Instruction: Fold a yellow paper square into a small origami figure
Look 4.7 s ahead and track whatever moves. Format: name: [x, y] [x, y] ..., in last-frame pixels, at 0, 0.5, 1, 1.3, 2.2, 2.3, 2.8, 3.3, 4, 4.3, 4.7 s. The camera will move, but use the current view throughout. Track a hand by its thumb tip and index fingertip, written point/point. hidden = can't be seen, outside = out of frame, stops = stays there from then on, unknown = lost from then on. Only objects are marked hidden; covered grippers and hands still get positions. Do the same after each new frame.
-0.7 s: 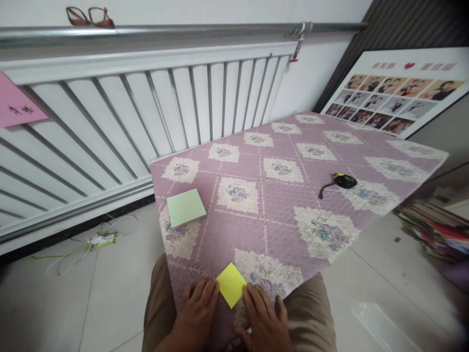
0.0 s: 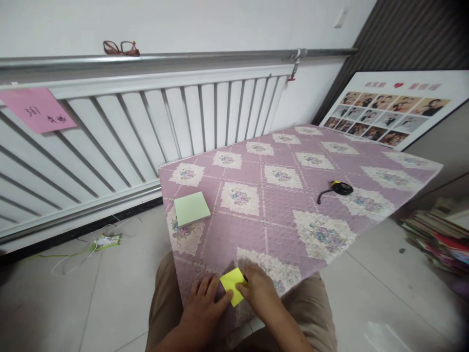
left hand: [219, 307]/[231, 291] [230, 278]/[231, 280] [238, 291]/[243, 288] [226, 279]/[229, 278] [225, 282]/[226, 282] [225, 283]/[227, 283] [224, 289]/[228, 284] [230, 304]/[234, 286] [225, 310]/[230, 281] [213, 297]/[223, 278] [208, 298]/[220, 276]
right hand: [243, 284]/[242, 283] [239, 278]/[237, 284] [243, 281]/[243, 289] [244, 282]/[246, 293] [245, 286]/[242, 285] [245, 287]/[242, 287] [247, 289]/[240, 283] [238, 301]/[230, 284] [231, 317]/[227, 287] [242, 315]/[239, 288] [250, 295]/[246, 282]

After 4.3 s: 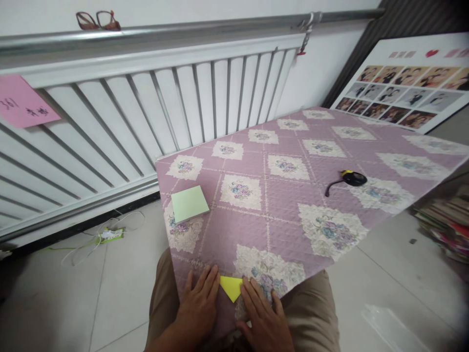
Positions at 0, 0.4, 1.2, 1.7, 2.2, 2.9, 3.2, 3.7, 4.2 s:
yellow paper square: [232, 286] [233, 284] [231, 277] [220, 280] [227, 283] [225, 288] [222, 293] [216, 285] [214, 292]
left hand: [211, 295]/[222, 276] [206, 296]/[219, 274] [223, 300]/[225, 267] [226, 292]/[226, 270] [227, 293]/[234, 286] [213, 279]/[228, 280] [218, 284]/[223, 282] [210, 271]/[217, 272] [209, 273]/[216, 284]
right hand: [242, 314]/[238, 287] [250, 294]/[245, 281] [239, 271]/[238, 272] [229, 295]/[228, 282] [231, 285]/[232, 294] [228, 290]/[227, 289] [227, 292]/[226, 297] [228, 294]/[228, 298] [223, 314]/[222, 302]

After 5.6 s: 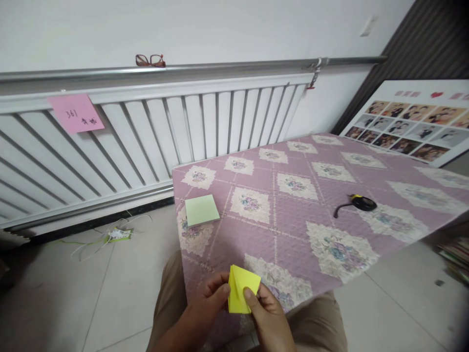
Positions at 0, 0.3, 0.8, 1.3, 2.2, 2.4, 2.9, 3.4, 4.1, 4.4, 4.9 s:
yellow paper square: [243, 288] [238, 291] [235, 288] [230, 282] [227, 301] [225, 298] [239, 294] [239, 288] [236, 285] [236, 279] [242, 281]
left hand: [231, 284]/[238, 280] [235, 287]/[236, 282] [230, 282]/[233, 278] [228, 272]/[224, 264] [221, 288]/[219, 271] [220, 287]/[218, 269] [220, 291]/[218, 268] [229, 286]/[231, 289] [228, 283]/[228, 268] [236, 286]/[237, 284] [237, 291]/[237, 277]
right hand: [245, 286]/[240, 279] [241, 290]/[240, 292] [240, 288]/[234, 292] [237, 296]/[236, 284] [238, 310]/[240, 289] [232, 320]/[232, 301] [246, 318]/[240, 301] [251, 294]/[249, 275] [247, 286]/[248, 296] [244, 290]/[241, 299] [238, 296]/[234, 295]

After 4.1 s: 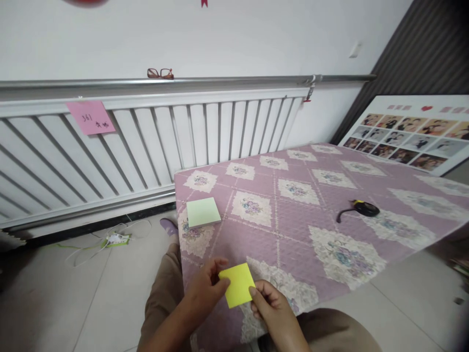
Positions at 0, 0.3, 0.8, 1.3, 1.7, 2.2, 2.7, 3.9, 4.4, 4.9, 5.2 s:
yellow paper square: [237, 285] [237, 278] [243, 280] [240, 288] [238, 289] [234, 287] [234, 287] [233, 294] stops
left hand: [229, 281]/[229, 267] [237, 285]/[239, 285] [239, 290]/[238, 278] [236, 297]/[239, 293] [228, 283]/[229, 286] [222, 281]/[221, 277] [222, 283]/[229, 276] [228, 288]/[228, 284] [229, 289]/[229, 285] [226, 284]/[227, 286] [224, 284]/[225, 289]
right hand: [249, 285]/[250, 297] [245, 288]/[242, 300] [239, 294]/[235, 296] [250, 280]/[244, 276] [243, 280]/[241, 281] [244, 282]/[243, 269] [242, 285]/[241, 273] [241, 293]/[238, 282] [237, 290]/[236, 288] [246, 300]/[247, 304] [246, 300]/[244, 307]

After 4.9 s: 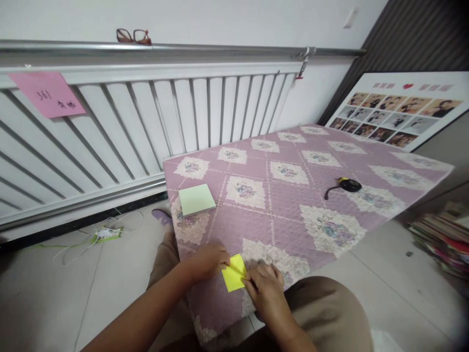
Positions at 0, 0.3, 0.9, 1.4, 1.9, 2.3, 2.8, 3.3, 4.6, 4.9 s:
left hand: [226, 266]/[226, 268] [224, 267]/[225, 270] [223, 270]/[225, 270] [221, 274]/[227, 269] [219, 266]/[224, 265] [218, 268]/[218, 271] [216, 266]/[217, 269] [217, 269]/[215, 272] [216, 281]/[218, 277] [222, 285]/[230, 273]
right hand: [246, 278]/[247, 281] [246, 279]/[245, 285] [247, 283]/[243, 283] [249, 284]/[240, 281] [244, 285]/[241, 283] [243, 276]/[243, 278] [243, 275]/[242, 276] [242, 277]/[242, 280] [248, 289]/[239, 280] [247, 286]/[239, 280]

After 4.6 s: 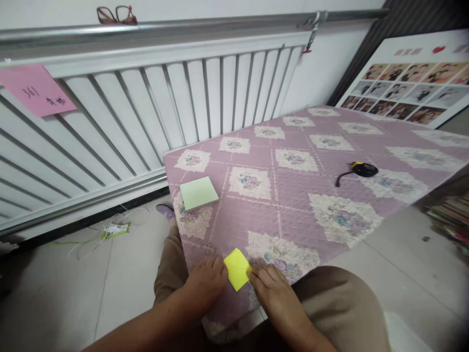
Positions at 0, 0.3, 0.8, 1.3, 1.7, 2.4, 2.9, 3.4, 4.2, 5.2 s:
left hand: [222, 275]/[224, 272] [228, 280]/[236, 267] [224, 280]/[230, 264] [216, 278]/[223, 263] [223, 268]/[224, 264] [225, 267]/[231, 258] [224, 267]/[229, 261] [225, 267]/[229, 264] [224, 269]/[231, 255] [225, 269]/[230, 264]
right hand: [255, 283]/[246, 274] [254, 281]/[246, 274] [235, 299]/[229, 276] [243, 307]/[240, 281] [245, 275]/[243, 277] [245, 270]/[243, 255] [244, 269]/[243, 256] [244, 269]/[244, 259] [247, 268]/[245, 252] [248, 271]/[247, 273]

